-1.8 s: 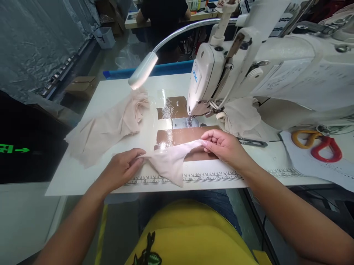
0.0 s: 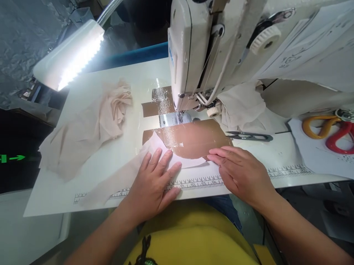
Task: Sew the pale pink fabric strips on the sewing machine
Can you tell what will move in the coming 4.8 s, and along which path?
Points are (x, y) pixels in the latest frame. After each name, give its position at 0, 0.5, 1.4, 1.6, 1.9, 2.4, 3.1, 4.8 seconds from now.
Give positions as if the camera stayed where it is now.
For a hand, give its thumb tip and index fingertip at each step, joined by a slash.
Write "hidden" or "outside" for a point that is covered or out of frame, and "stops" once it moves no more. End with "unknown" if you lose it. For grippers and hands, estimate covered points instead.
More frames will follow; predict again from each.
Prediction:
pale pink fabric strip: (148, 158) (147, 157) (161, 155) (160, 155) (160, 154) (162, 155) (152, 152) (139, 178)
right hand: (220, 165)/(206, 158) (216, 162)/(202, 157) (194, 156)/(197, 155) (199, 154)/(202, 154) (210, 151)/(211, 153) (200, 170)/(191, 160) (196, 158)/(185, 151) (204, 142)/(202, 144)

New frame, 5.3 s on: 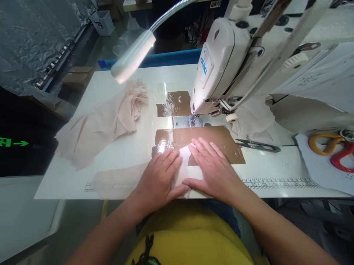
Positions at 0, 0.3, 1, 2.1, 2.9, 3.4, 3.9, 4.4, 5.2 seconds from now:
pale pink fabric strip: (178, 171) (178, 174) (157, 172) (171, 166) (163, 180) (165, 170) (166, 168) (166, 168) (199, 166)
left hand: (186, 183)/(183, 160) (189, 193)/(179, 155) (187, 210)/(190, 187) (186, 181)/(192, 173) (186, 162)/(186, 150) (184, 132)/(181, 135) (179, 127)/(175, 131) (178, 126)/(174, 129) (182, 122)/(184, 115)
right hand: (184, 178)/(190, 145) (188, 178)/(196, 143) (196, 164)/(189, 150) (206, 164)/(192, 162) (196, 148)/(192, 151) (185, 145)/(187, 151) (185, 148)/(187, 153) (185, 144)/(185, 152) (208, 134)/(205, 138)

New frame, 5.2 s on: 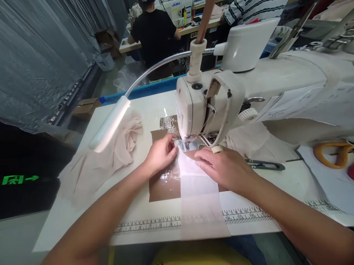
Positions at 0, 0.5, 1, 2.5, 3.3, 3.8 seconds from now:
pale pink fabric strip: (198, 197) (199, 197) (197, 197) (197, 196) (193, 195) (189, 195)
left hand: (175, 148)/(177, 142) (182, 158)/(183, 150) (183, 155)/(180, 155) (186, 167)/(187, 159) (183, 164)/(180, 161) (180, 159)/(183, 154)
right hand: (202, 161)/(200, 164) (205, 161)/(193, 161) (204, 161)/(192, 156) (207, 160)/(201, 166) (207, 161)/(197, 163) (203, 161)/(194, 161)

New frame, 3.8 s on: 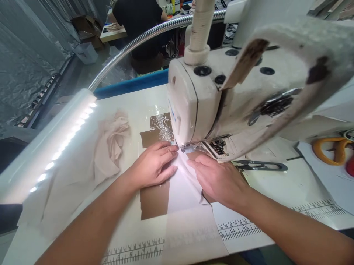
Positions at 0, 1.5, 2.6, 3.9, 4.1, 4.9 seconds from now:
pale pink fabric strip: (188, 210) (144, 234) outside (139, 225) (138, 225) (37, 225)
left hand: (176, 166)/(178, 159) (126, 241)/(142, 229) outside outside/(96, 261) outside/(90, 264) outside
right hand: (202, 167)/(191, 167) (191, 173)/(183, 166) (156, 256)/(154, 245) (216, 229)/(210, 223) (214, 227)/(211, 224) (123, 147)/(124, 149)

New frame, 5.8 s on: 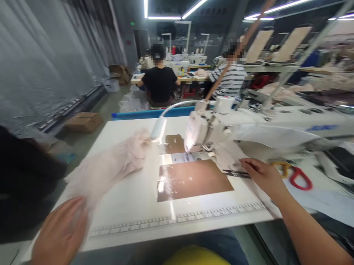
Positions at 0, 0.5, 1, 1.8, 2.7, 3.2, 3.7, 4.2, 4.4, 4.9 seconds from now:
pale pink fabric strip: (257, 188) (233, 156) (239, 175) hidden (180, 162) (180, 159) (179, 145) (177, 144) stops
right hand: (242, 163)/(239, 162) (239, 162)/(237, 162) (251, 168)/(238, 167) (211, 213)/(204, 214) (199, 170)/(192, 171) (197, 168)/(191, 168) (202, 170)/(193, 170) (199, 164)/(193, 167) (199, 164)/(193, 167) (199, 165)/(190, 165)

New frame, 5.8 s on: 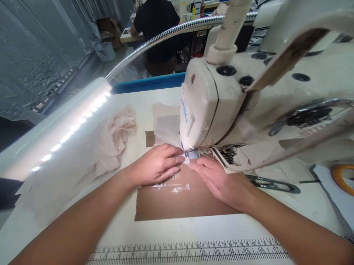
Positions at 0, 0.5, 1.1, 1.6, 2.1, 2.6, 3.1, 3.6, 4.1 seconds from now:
pale pink fabric strip: (168, 131) (167, 130) (167, 130) (159, 150) (171, 189) (185, 186) (184, 183) (172, 191) (162, 199)
left hand: (178, 169)/(187, 161) (176, 168)/(185, 158) (174, 162)/(182, 154) (170, 177)/(158, 170) (181, 222)/(188, 207) (184, 189)/(187, 170) (184, 182)/(184, 164) (142, 201)/(139, 202) (128, 192)/(128, 190)
right hand: (201, 171)/(189, 169) (199, 169)/(185, 165) (200, 170)/(186, 164) (201, 170)/(187, 164) (202, 185)/(187, 184) (202, 176)/(187, 171) (200, 172)/(187, 166) (201, 191)/(206, 199) (208, 203)/(212, 208)

